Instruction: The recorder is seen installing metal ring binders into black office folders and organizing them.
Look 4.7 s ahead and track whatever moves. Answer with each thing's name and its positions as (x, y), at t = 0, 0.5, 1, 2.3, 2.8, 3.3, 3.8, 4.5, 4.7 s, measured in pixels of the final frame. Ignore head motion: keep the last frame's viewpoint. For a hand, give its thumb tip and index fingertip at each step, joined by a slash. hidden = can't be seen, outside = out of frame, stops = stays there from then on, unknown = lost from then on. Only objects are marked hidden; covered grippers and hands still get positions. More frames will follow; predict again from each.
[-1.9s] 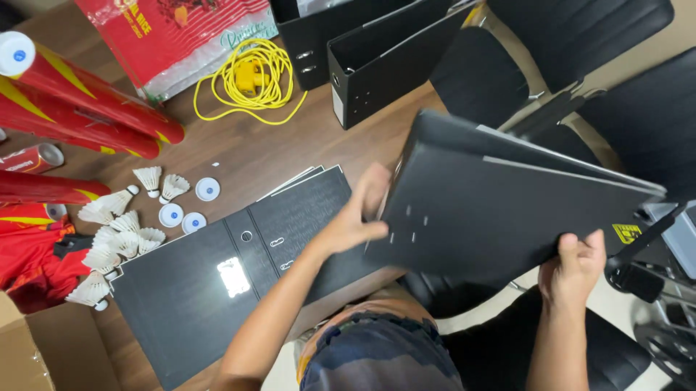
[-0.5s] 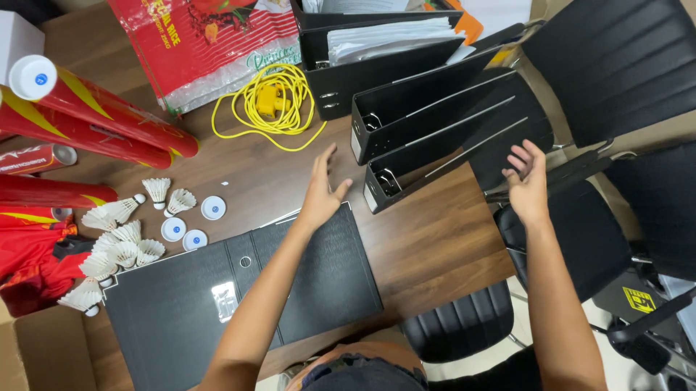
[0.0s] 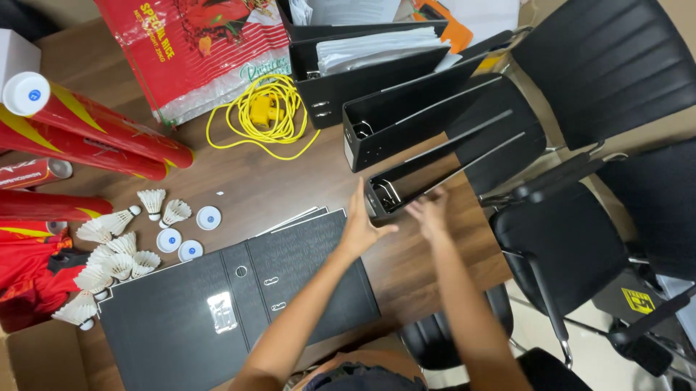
black lever arch folder: (435, 172) (431, 151) (433, 144) (387, 132) stops
metal ring binder mechanism: hidden hidden hidden hidden hidden hidden hidden outside (42, 386)
left hand: (396, 231)/(359, 178) (381, 202)/(350, 166) (383, 196)/(346, 160) (294, 362)/(266, 355) outside outside outside outside outside
right hand: (420, 195)/(434, 185) (402, 191)/(414, 180) (400, 185)/(413, 173) (336, 316)/(335, 311) (303, 326)/(298, 320) outside outside outside (36, 377)/(38, 377)

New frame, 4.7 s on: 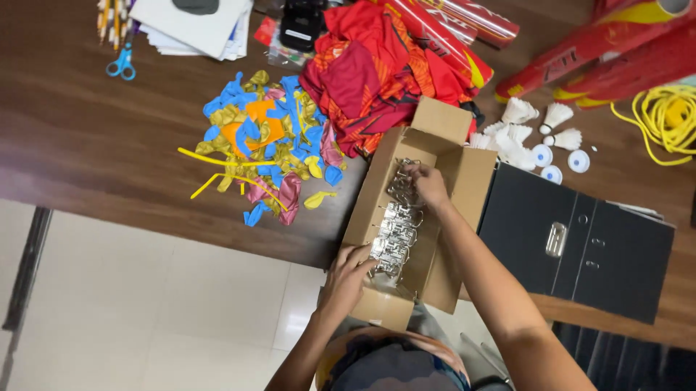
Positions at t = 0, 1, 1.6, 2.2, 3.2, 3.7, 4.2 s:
black lever arch folder: (571, 243) (571, 243) (571, 243) (571, 243) (571, 243) (571, 243) (564, 257)
metal ring binder mechanism: (403, 182) (505, 344) (567, 315) (561, 282) (573, 263) (570, 245) (542, 246)
left hand: (357, 277)/(375, 263) (495, 350)/(489, 348) (539, 313)/(540, 315) (524, 291)/(542, 252) (517, 285)/(539, 248) (522, 288)/(543, 251) (475, 259)/(464, 241)
right hand: (412, 173)/(404, 173) outside/(554, 379) (588, 356)/(583, 347) (563, 297)/(560, 298) (572, 278)/(567, 278) (574, 259)/(570, 258) (625, 306)/(638, 306)

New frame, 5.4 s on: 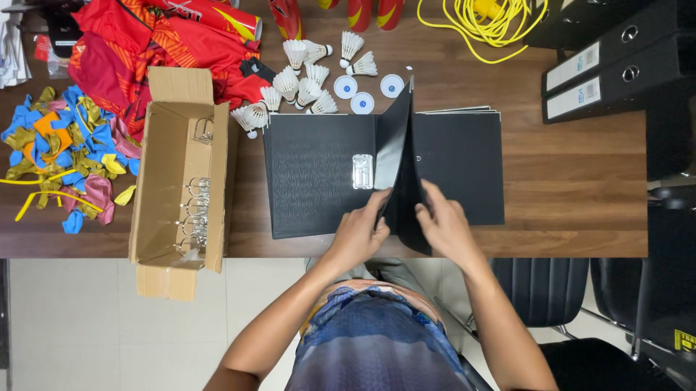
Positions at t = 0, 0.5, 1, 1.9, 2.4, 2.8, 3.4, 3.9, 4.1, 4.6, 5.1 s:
black lever arch folder: (402, 168) (390, 161) (364, 166) (376, 158) (375, 154) (374, 158) (371, 168) (489, 226) (547, 226) (595, 221) (637, 168)
left hand: (382, 224)/(387, 190) (388, 225)/(388, 192) (314, 216)/(308, 190) (309, 213)/(295, 176) (302, 207)/(290, 173) (303, 219)/(291, 176) (317, 209)/(315, 187) (425, 308)/(438, 275) (473, 294)/(491, 252) (565, 244)/(562, 193) (616, 194)/(616, 153)
right hand: (421, 205)/(425, 179) (400, 214)/(404, 186) (412, 230)/(415, 205) (445, 241)/(467, 188) (443, 241)/(467, 187) (445, 247)/(466, 186) (444, 224)/(457, 188) (411, 298)/(432, 275) (537, 298)/(547, 292) (687, 242)/(690, 234) (617, 191)/(624, 183)

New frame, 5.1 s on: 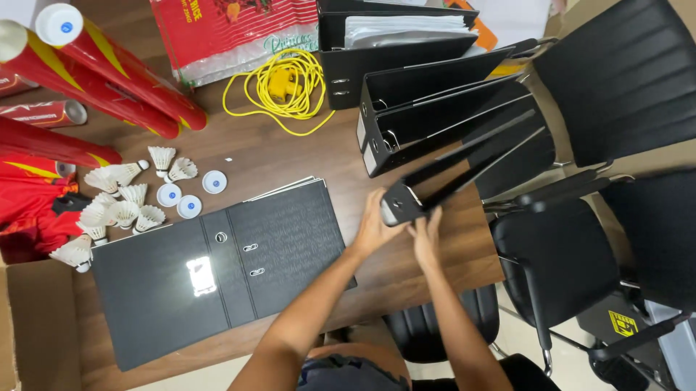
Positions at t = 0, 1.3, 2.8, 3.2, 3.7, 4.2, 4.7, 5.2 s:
black lever arch folder: (457, 174) (457, 208) (463, 170) (426, 156) stops
metal ring binder mechanism: hidden (399, 209) (410, 185) hidden hidden hidden hidden hidden
left hand: (405, 222)/(385, 189) (395, 225)/(383, 189) (411, 213)/(366, 181) (313, 283)/(301, 265) (224, 330)/(239, 332) (112, 359)/(98, 358) (130, 351)/(116, 349) (121, 352)/(121, 343)
right hand: (419, 212)/(432, 199) (528, 172)/(494, 178) (453, 188)/(452, 182) (368, 266)/(362, 261) (225, 340)/(233, 353) (319, 268)/(330, 250) (329, 264)/(346, 246) (337, 245)/(354, 240)

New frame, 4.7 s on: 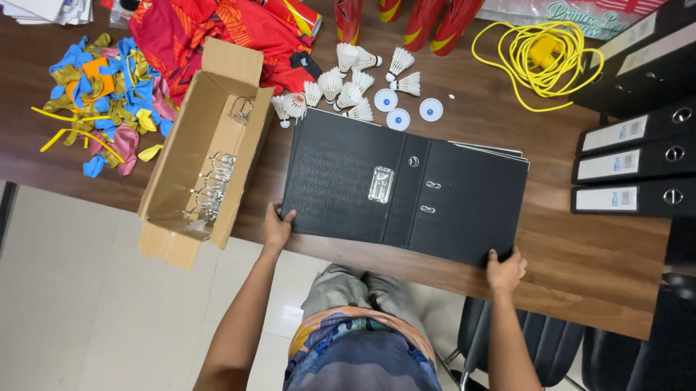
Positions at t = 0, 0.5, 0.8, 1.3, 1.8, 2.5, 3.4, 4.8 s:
stack of flat black folders: (405, 189) (410, 188) (410, 204) (421, 203) (432, 183) (423, 206) (431, 213) (431, 213)
left hand: (294, 210)/(282, 200) (291, 207)/(288, 199) (295, 202)/(287, 205) (305, 182)/(299, 179) (301, 199)/(290, 180) (315, 181)/(310, 173) (244, 232)/(241, 212) (177, 196)/(171, 180)
right hand: (492, 251)/(517, 246) (509, 240)/(519, 245) (505, 255)/(505, 263) (542, 249)/(534, 258) (559, 272)/(563, 255) (529, 227)/(544, 223) (326, 231)/(321, 230) (240, 197)/(251, 164)

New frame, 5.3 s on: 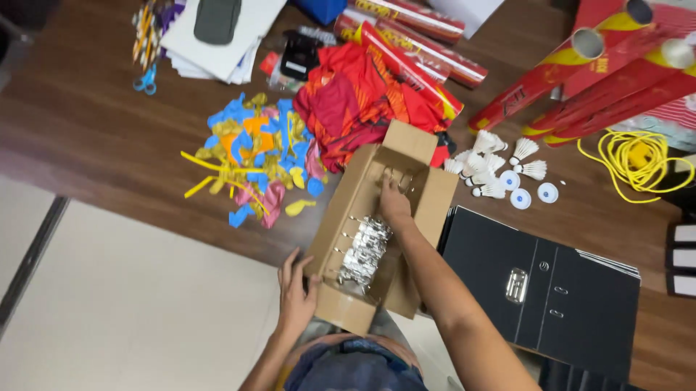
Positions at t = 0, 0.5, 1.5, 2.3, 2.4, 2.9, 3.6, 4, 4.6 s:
metal ring binder mechanism: (396, 181) (403, 236) outside (519, 344) (524, 330) (526, 316) (521, 305) (531, 290) (524, 311)
left hand: (313, 275)/(309, 256) (338, 322)/(348, 322) outside (499, 324)/(517, 288) (494, 325)/(512, 284) (483, 321)/(504, 280) (475, 314)/(497, 284) stops
right hand: (381, 194)/(387, 166) (411, 250)/(412, 247) outside (516, 358)/(520, 375) (519, 342)/(522, 356) (521, 327)/(526, 337) (512, 319)/(516, 329) (525, 306)/(526, 307) (517, 329)/(518, 331)

